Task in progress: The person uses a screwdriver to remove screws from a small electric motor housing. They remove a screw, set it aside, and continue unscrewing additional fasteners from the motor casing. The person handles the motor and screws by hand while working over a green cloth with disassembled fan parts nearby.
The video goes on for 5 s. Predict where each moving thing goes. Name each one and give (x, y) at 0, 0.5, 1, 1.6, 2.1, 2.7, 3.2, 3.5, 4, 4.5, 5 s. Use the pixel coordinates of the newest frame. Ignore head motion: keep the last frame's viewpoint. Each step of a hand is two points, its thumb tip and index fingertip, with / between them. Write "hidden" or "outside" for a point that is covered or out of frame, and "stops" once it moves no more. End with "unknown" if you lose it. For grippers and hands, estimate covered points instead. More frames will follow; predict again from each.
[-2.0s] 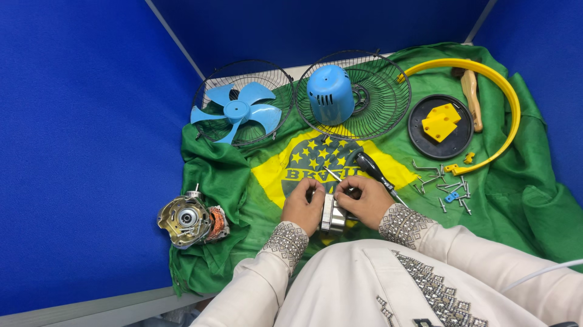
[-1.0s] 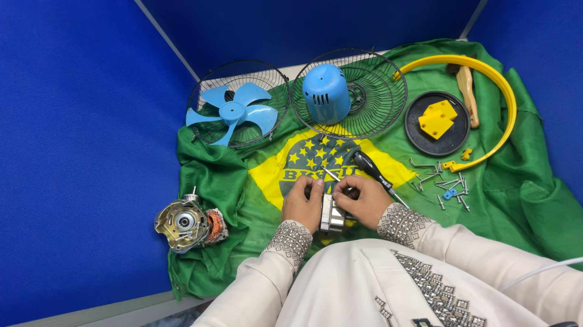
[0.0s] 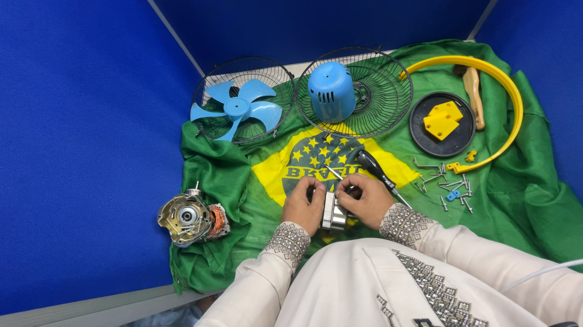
right hand: (338, 196)/(341, 195) (338, 196)/(341, 195) (338, 197)/(341, 195) (338, 197)/(342, 194) (338, 197)/(342, 195) (339, 198)/(342, 196) (338, 197)/(342, 196) (337, 198)/(341, 196) (337, 197)/(341, 196) (339, 197)/(342, 195) (351, 198)/(353, 196)

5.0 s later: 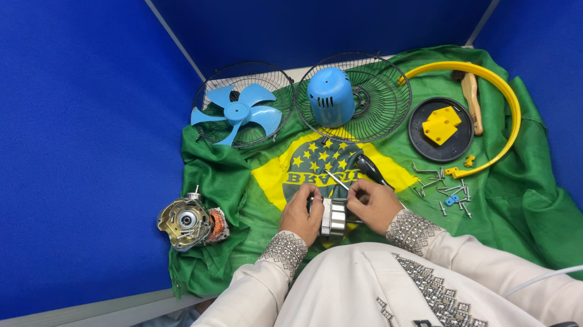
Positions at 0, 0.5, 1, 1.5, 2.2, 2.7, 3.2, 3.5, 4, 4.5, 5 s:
left hand: (318, 197)/(316, 194) (318, 196)/(315, 193) (331, 186)/(328, 183) (335, 189)/(331, 188) (337, 190)/(336, 187) (336, 189)/(340, 183) (338, 195)/(344, 189) (338, 198)/(344, 193) stops
right hand: (350, 203)/(352, 201) (362, 198)/(361, 197) (357, 192)/(355, 185) (356, 193)/(355, 184) (357, 192)/(356, 185) (358, 194)/(357, 186) (358, 197)/(357, 188) (360, 193)/(357, 188) (356, 197)/(352, 192) (357, 188)/(352, 201) (356, 192)/(351, 200)

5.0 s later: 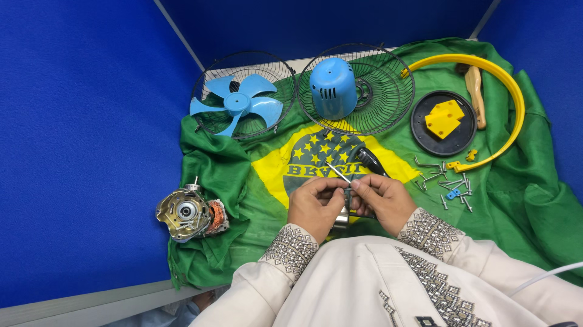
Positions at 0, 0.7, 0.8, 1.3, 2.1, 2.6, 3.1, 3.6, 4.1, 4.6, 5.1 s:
left hand: (340, 191)/(343, 186) (341, 194)/(344, 188) (341, 194)/(344, 187) (343, 195)/(344, 185) (343, 193)/(341, 179) (348, 193)/(344, 184) (345, 192)/(343, 188) (351, 195)/(348, 186) (349, 197)/(347, 180) (347, 195)/(349, 181) (353, 199)/(350, 184)

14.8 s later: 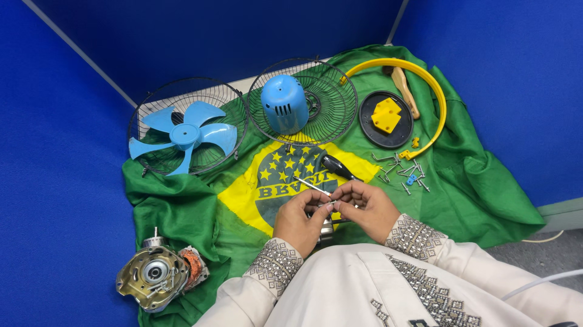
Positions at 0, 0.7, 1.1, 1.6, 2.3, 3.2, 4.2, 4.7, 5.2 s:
right hand: (337, 205)/(334, 200) (336, 207)/(334, 201) (338, 202)/(335, 200) (337, 205)/(335, 200) (333, 202)/(331, 207) (339, 206)/(334, 205) (339, 206)/(340, 215) (342, 204)/(338, 210) (341, 203)/(338, 205)

